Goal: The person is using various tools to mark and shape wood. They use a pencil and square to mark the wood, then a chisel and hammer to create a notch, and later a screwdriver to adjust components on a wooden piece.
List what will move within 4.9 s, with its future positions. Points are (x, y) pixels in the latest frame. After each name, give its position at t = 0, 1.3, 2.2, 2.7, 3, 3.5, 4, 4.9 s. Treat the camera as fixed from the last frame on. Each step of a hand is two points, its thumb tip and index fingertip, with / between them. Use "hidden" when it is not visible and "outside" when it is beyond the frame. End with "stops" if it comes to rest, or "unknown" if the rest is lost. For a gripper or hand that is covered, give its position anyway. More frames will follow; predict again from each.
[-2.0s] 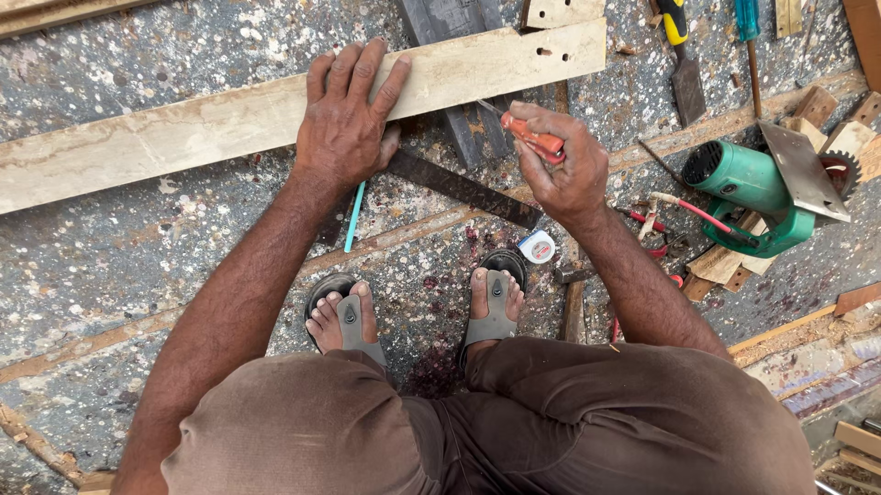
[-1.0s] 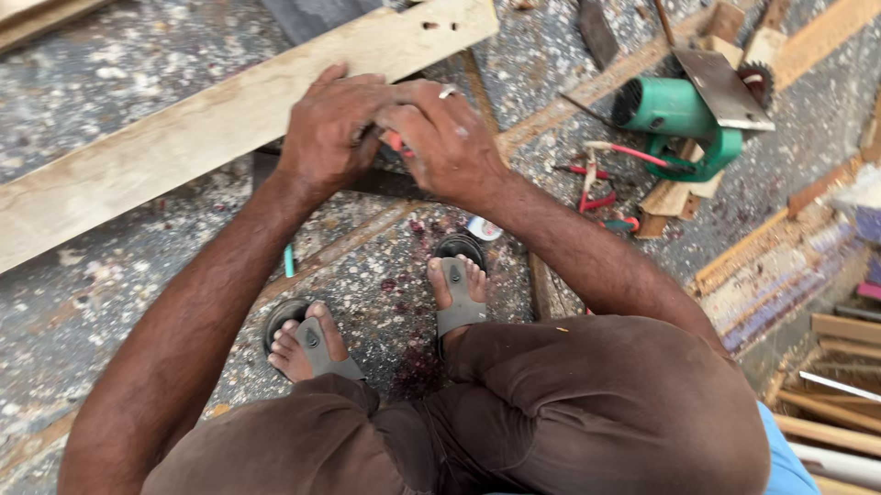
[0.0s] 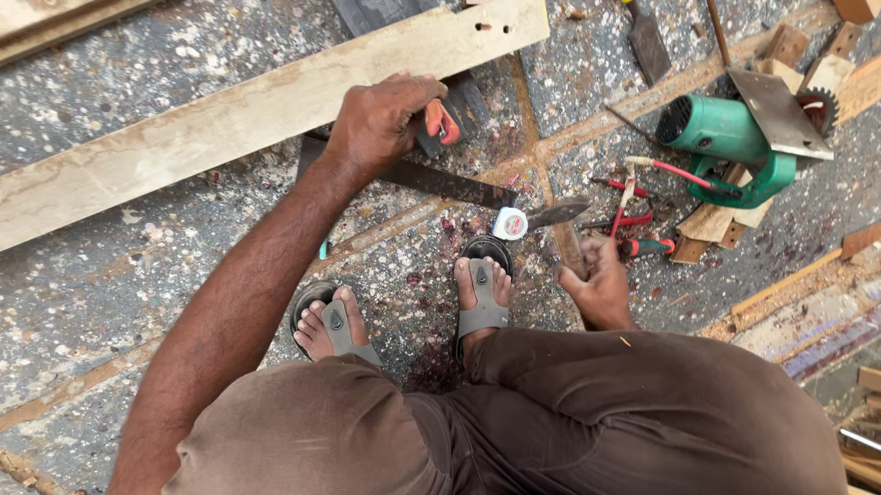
long pale wooden plank with slots and hinges: (227, 127) (227, 127) (227, 127) (190, 134) (195, 134) (177, 129) (149, 127) (131, 128)
small orange-handled screwdriver: (439, 121) (437, 124) (430, 142) (444, 107) (449, 109) (496, 112) (463, 50) (437, 20)
wooden-handled hammer: (566, 241) (537, 157) (548, 228) (583, 236) stops
left hand: (415, 107)/(442, 89) (423, 112)/(430, 101) (418, 121)/(434, 91) (312, 91)/(358, 34) (310, 89)/(362, 37) (316, 122)/(349, 26) (314, 94)/(338, 21) (330, 91)/(335, 34)
right hand: (566, 270)/(584, 251) (541, 187)/(560, 152) (521, 195)/(538, 147) (453, 142)/(448, 106) (466, 135)/(456, 102) (496, 130)/(499, 100) (475, 67)/(470, 40) (449, 47)/(427, 38)

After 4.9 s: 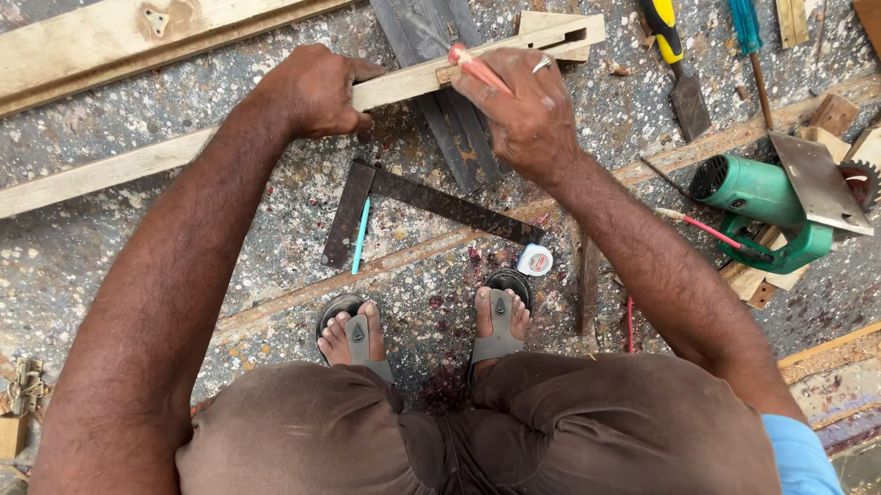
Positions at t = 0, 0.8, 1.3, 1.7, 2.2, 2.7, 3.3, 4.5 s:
long pale wooden plank with slots and hinges: (193, 147) (172, 156) (202, 145) (203, 146) (203, 147) (187, 160) (360, 88) (196, 145)
small orange-handled screwdriver: (471, 65) (461, 55) (508, 89) (482, 95) (499, 94) (494, 124) hidden (446, 250)
left hand: (370, 122)/(380, 71) (371, 129)/(384, 81) (365, 123)/(371, 71) (363, 123)/(373, 70) (360, 123)/(374, 68) (363, 131)/(375, 76) (351, 123)/(362, 67) (352, 123)/(370, 62)
right hand: (481, 90)/(461, 81) (474, 85)/(463, 72) (511, 104)/(510, 75) (483, 99)/(496, 94) (468, 84)/(462, 102) (469, 87)/(458, 94) (428, 245)/(430, 221) (728, 55)/(767, 40)

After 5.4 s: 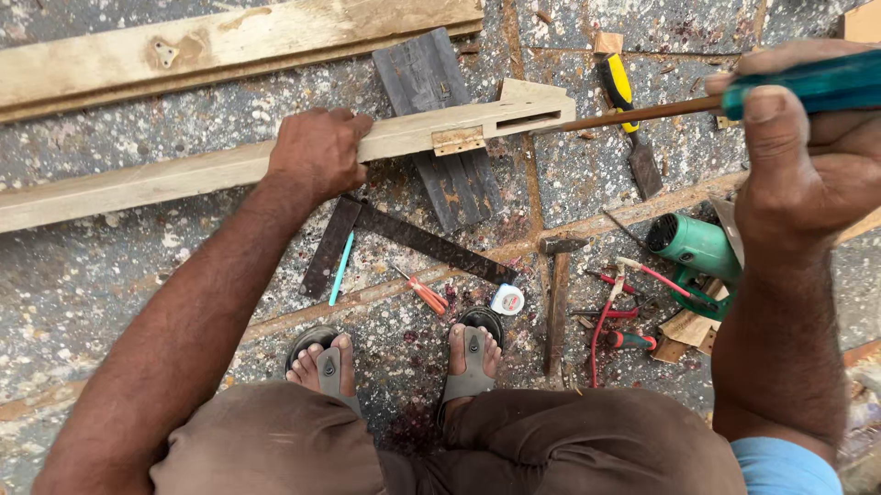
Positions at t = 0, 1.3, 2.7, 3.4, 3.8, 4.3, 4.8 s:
long pale wooden plank with slots and hinges: (227, 169) (235, 172) (239, 216) (344, 242) stops
long teal-handled screwdriver: (730, 100) (592, 158) (555, 193) (579, 190) (590, 213) (598, 212) (596, 209)
left hand: (350, 167)/(358, 137) (376, 169)/(362, 153) (377, 187)/(383, 165) (405, 209)/(401, 177) (419, 217)/(405, 181) (410, 211)/(405, 189) (410, 208)/(407, 190)
right hand: (748, 110)/(809, 80) (561, 175)/(648, 194) (563, 228)/(559, 185) (588, 221)/(583, 182) (596, 246)/(586, 200) stops

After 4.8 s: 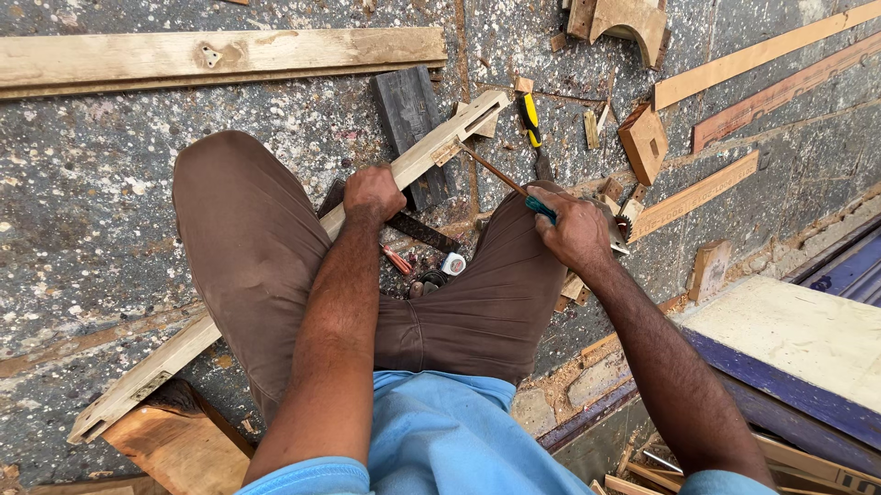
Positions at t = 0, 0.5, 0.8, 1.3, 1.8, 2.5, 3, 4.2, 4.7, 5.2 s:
long teal-handled screwdriver: (530, 201) (527, 178) (522, 178) (524, 178) (532, 185) (525, 164) (515, 147) (515, 166) (519, 156) (514, 143)
right hand: (541, 219)/(534, 191) (536, 194)/(531, 167) (527, 192)/(524, 182) (530, 190)/(527, 178) (535, 195)/(530, 173) (530, 172)/(529, 177) (538, 159)/(531, 151) (527, 178)/(517, 167) (527, 170)/(524, 148) (540, 167)/(539, 148)

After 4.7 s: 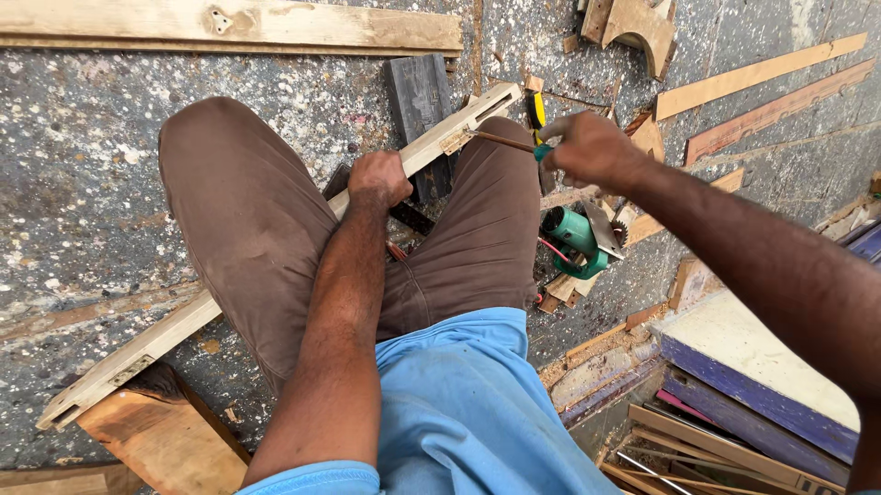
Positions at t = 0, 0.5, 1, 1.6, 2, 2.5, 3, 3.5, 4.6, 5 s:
long pale wooden plank with slots and hinges: (337, 205) (330, 201) (329, 211) (324, 207) (324, 204) (314, 201) (174, 342) (415, 181) stops
long teal-handled screwdriver: (538, 151) (535, 137) (532, 146) (521, 145) (536, 151) (500, 141) (519, 150) (542, 160) (549, 136) (558, 142)
left hand: (394, 185)/(387, 178) (390, 184)/(384, 175) (393, 189)/(386, 177) (387, 188)/(381, 181) (389, 188)/(380, 183) (382, 184)/(374, 168) (440, 166)/(439, 122) (485, 131)/(475, 139) (490, 131)/(484, 129) (492, 136)/(492, 135)
right hand: (546, 166)/(543, 143) (559, 164)/(558, 145) (568, 166)/(543, 142) (559, 170)/(571, 167) (542, 161)/(553, 165) (522, 143)/(553, 157) (513, 158)/(542, 159) (553, 122)/(558, 112) (579, 110)/(556, 117) (594, 115)/(566, 124)

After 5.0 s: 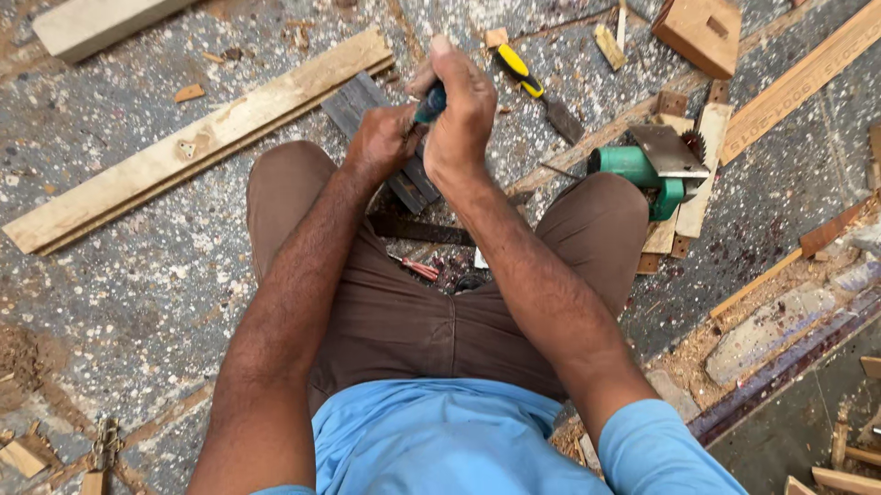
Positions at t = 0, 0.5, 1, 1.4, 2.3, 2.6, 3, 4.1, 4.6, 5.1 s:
long teal-handled screwdriver: (428, 106) (432, 107) (429, 93) (421, 104) (429, 86) (426, 91) (431, 96) (432, 108) (436, 97) (435, 100)
left hand: (424, 122)/(423, 121) (418, 114)/(417, 120) (428, 122)/(410, 115) (416, 110)/(425, 104) (429, 112)/(419, 104) (421, 113)/(420, 105) (428, 109)/(409, 91) (418, 125)/(413, 124) (419, 118)/(418, 97) (416, 119)/(414, 93)
right hand: (443, 56)/(428, 83) (421, 44)/(421, 79) (408, 34)/(413, 80) (434, 38)/(411, 69) (415, 27)/(398, 66) (426, 33)/(402, 54) (431, 29)/(412, 58) (437, 63)/(416, 103) (405, 82)/(403, 76) (405, 100)/(408, 78)

